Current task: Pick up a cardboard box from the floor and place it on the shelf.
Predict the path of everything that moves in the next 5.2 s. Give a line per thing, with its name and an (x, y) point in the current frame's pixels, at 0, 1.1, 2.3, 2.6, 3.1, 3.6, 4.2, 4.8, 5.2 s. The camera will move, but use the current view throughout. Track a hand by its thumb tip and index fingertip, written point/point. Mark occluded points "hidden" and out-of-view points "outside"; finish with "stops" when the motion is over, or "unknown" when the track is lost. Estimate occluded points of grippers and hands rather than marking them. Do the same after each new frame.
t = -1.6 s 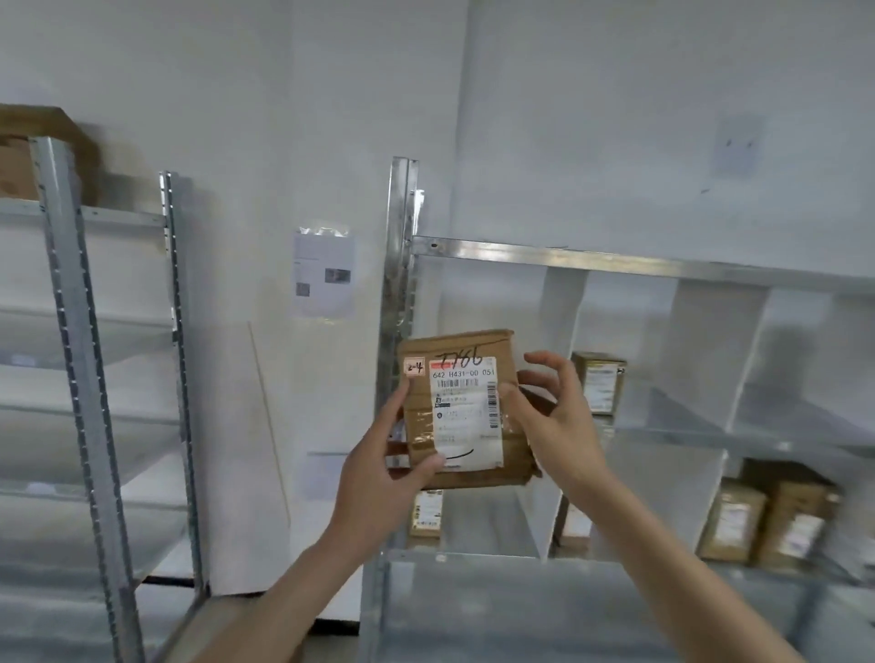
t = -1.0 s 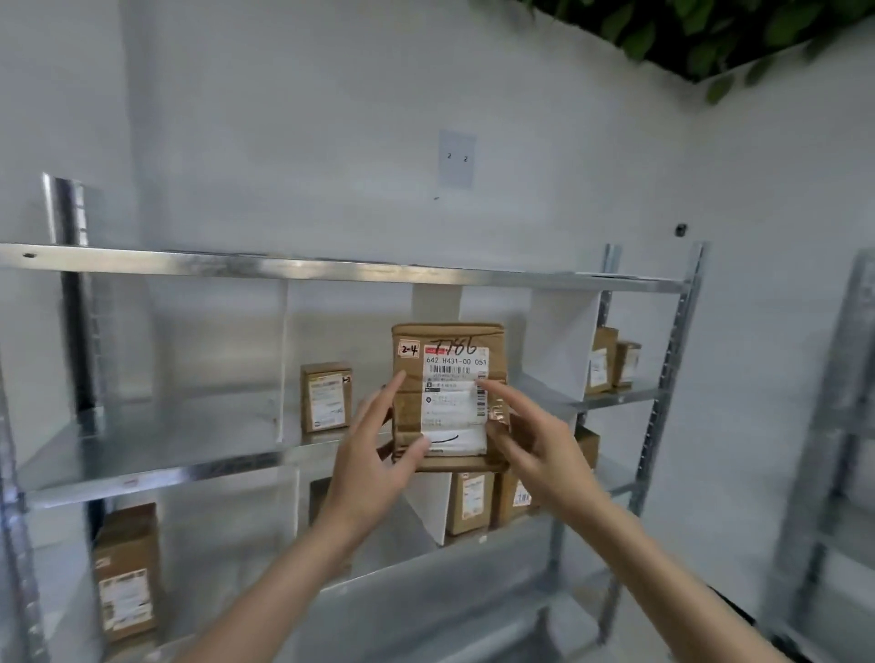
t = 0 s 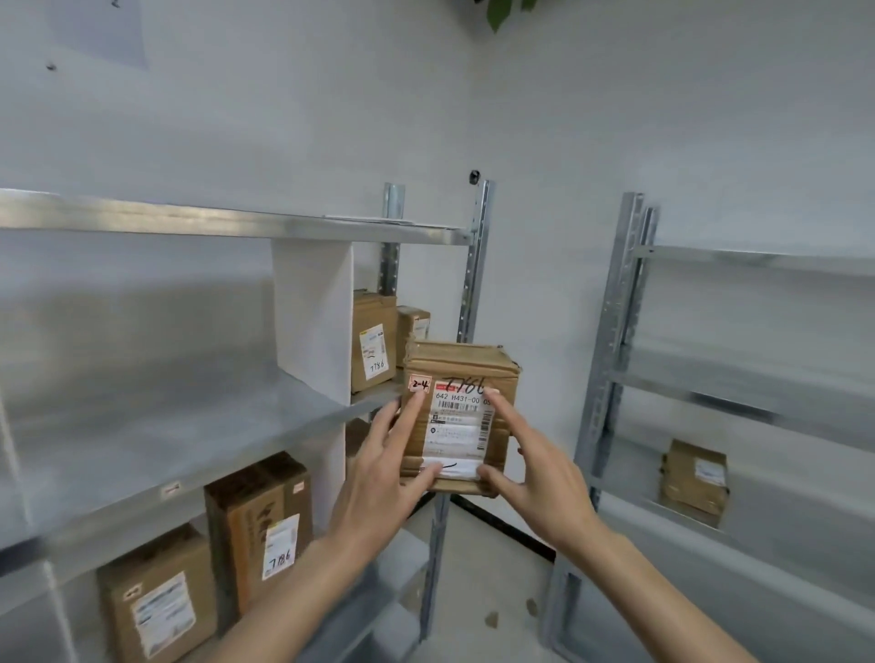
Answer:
small cardboard box with 2-4 sticker: (458, 417) (456, 433) (411, 453) (410, 455) (404, 447) (401, 447) (412, 436) (412, 436) hidden
left hand: (438, 464)/(417, 387) (453, 469)/(443, 426) (414, 486)/(412, 465) (415, 486)/(412, 464) (405, 481)/(406, 453) (404, 482)/(403, 455) (420, 447)/(411, 429) (313, 468)/(250, 464) unknown
right hand: (477, 468)/(493, 387) (473, 457)/(472, 417) (432, 466)/(426, 447) (433, 486)/(425, 456) (424, 472)/(416, 447) (423, 474)/(416, 449) (432, 442)/(427, 420) (350, 435)/(319, 399) unknown

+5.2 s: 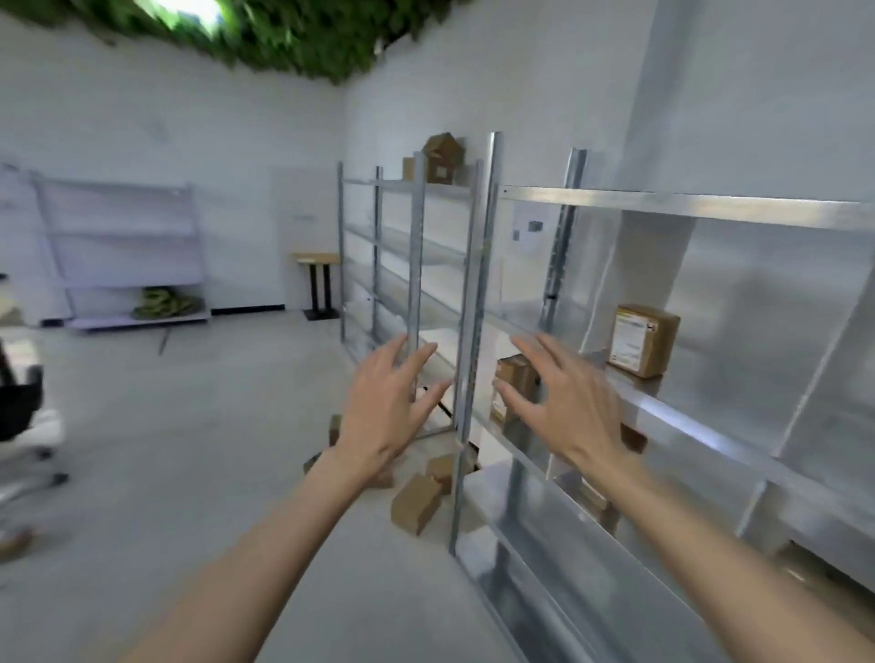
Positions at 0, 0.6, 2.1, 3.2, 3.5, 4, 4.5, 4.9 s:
tall plain cardboard box with 7786 label: (416, 503) (416, 503) (416, 503) (414, 505) (412, 488) (417, 401) (394, 342) (366, 293)
left hand: (447, 379)/(430, 347) (334, 312)/(323, 300) (411, 340)/(411, 336) (405, 499)/(412, 485) (404, 482)/(410, 459) (406, 387)/(406, 384) (371, 345)/(373, 321) (333, 294)/(332, 299)
right hand: (496, 377)/(514, 332) (366, 302)/(377, 284) (424, 347)/(432, 344) (411, 497)/(431, 484) (411, 477)/(432, 465) (420, 388)/(426, 391) (387, 352)/(404, 325) (357, 303)/(362, 305)

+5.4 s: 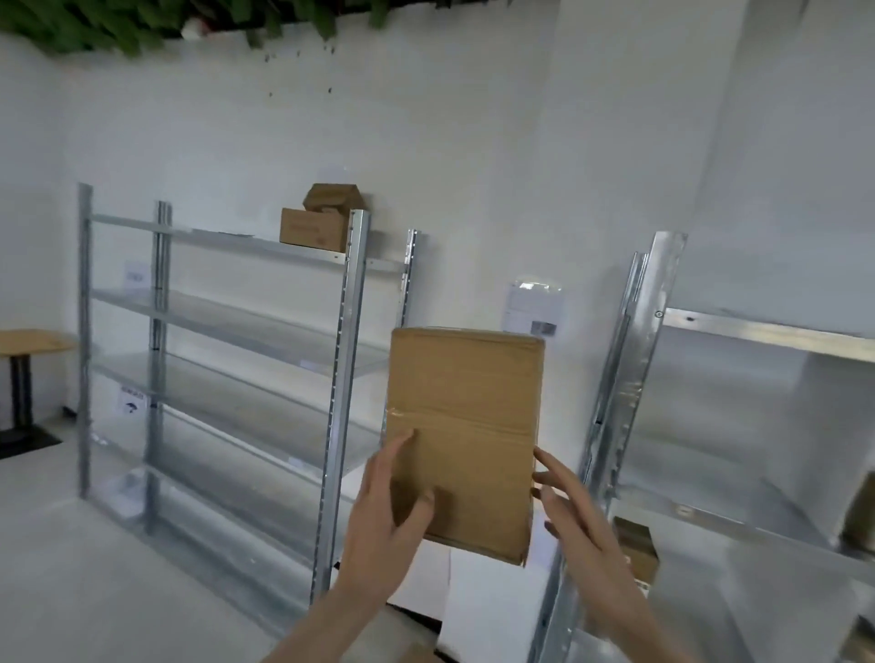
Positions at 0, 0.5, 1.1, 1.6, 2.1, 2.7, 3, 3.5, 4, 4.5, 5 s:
tall plain cardboard box with 7786 label: (462, 442) (764, 390) outside outside outside outside outside outside outside outside outside
left hand: (436, 490)/(412, 431) (672, 492)/(579, 372) (754, 397)/(710, 331) (787, 382)/(760, 351) (753, 398)/(675, 348) outside/(711, 327) outside/(746, 345) (868, 470)/(855, 367) outside outside outside
right hand: (541, 488)/(534, 449) (730, 493)/(774, 387) outside outside outside outside outside outside outside outside outside

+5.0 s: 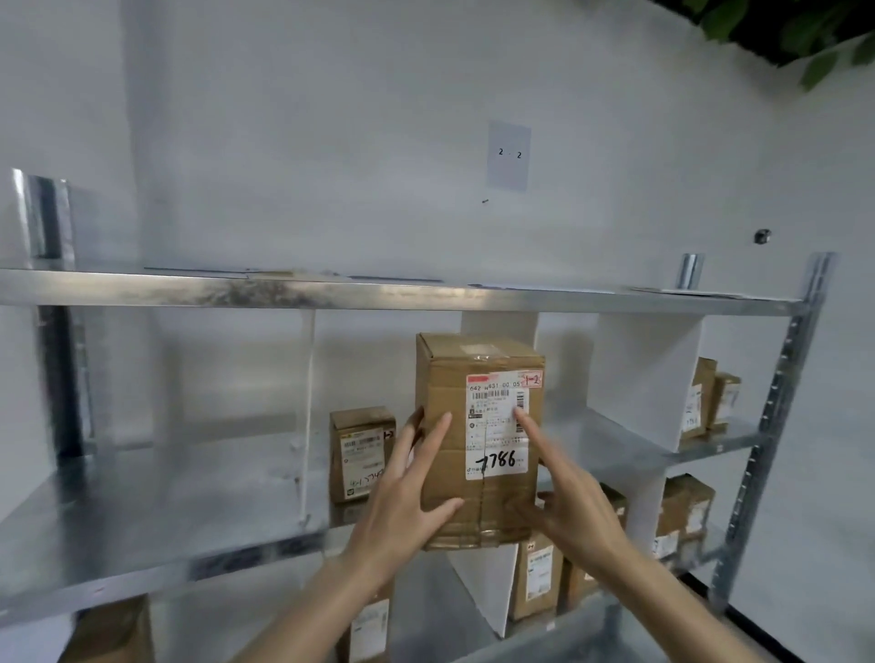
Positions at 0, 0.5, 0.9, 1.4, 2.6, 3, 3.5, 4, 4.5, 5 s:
tall plain cardboard box with 7786 label: (479, 440) (481, 423) (483, 421) (484, 420) (471, 408) (476, 412) hidden hidden hidden hidden
left hand: (466, 497)/(449, 409) (470, 475)/(457, 413) (469, 475)/(456, 419) (470, 494)/(455, 436) (453, 479)/(439, 422) (425, 490)/(403, 432) outside unknown
right hand: (519, 506)/(521, 407) (506, 475)/(510, 404) (495, 472)/(500, 412) (490, 489)/(494, 432) (479, 474)/(486, 418) (449, 494)/(452, 428) outside unknown

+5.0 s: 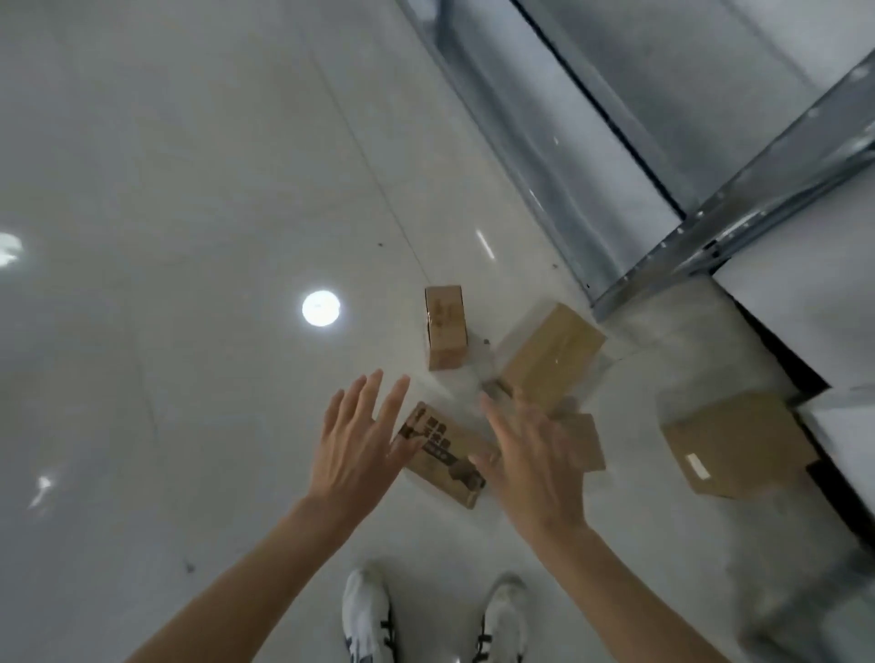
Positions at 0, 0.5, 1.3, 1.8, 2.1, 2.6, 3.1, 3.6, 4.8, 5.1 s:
cardboard box with black printed graphics: (446, 454) (446, 454) (443, 439) (462, 266) (670, 11) hidden hidden hidden hidden hidden
left hand: (420, 435)/(399, 376) (427, 474)/(413, 436) (428, 460)/(402, 404) (382, 299)/(332, 300) unknown
right hand: (467, 455)/(487, 393) (451, 485)/(470, 448) (455, 459)/(486, 418) (527, 312)/(588, 266) unknown

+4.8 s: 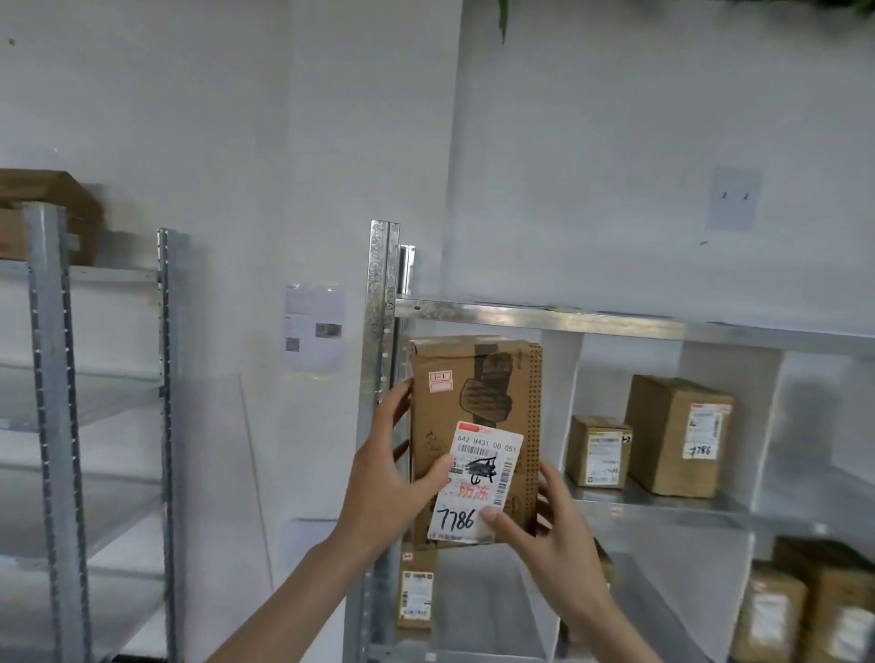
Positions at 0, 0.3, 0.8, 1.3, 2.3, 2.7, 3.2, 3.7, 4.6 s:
cardboard box with black printed graphics: (474, 442) (498, 418) (494, 414) (460, 419) (437, 424) (438, 421) stops
left hand: (455, 457)/(412, 382) (476, 440)/(443, 371) (479, 446)/(464, 390) (450, 466)/(437, 406) (426, 476)/(420, 425) (428, 465)/(420, 423) (427, 459)/(420, 417) (432, 458)/(419, 417) (196, 476)/(169, 441)
right hand: (484, 515)/(518, 456) (524, 464)/(535, 422) (508, 465)/(520, 408) (474, 466)/(483, 418) (447, 467)/(454, 434) (446, 485)/(450, 434) (445, 473)/(449, 427) (454, 463)/(458, 431) (226, 484)/(242, 445)

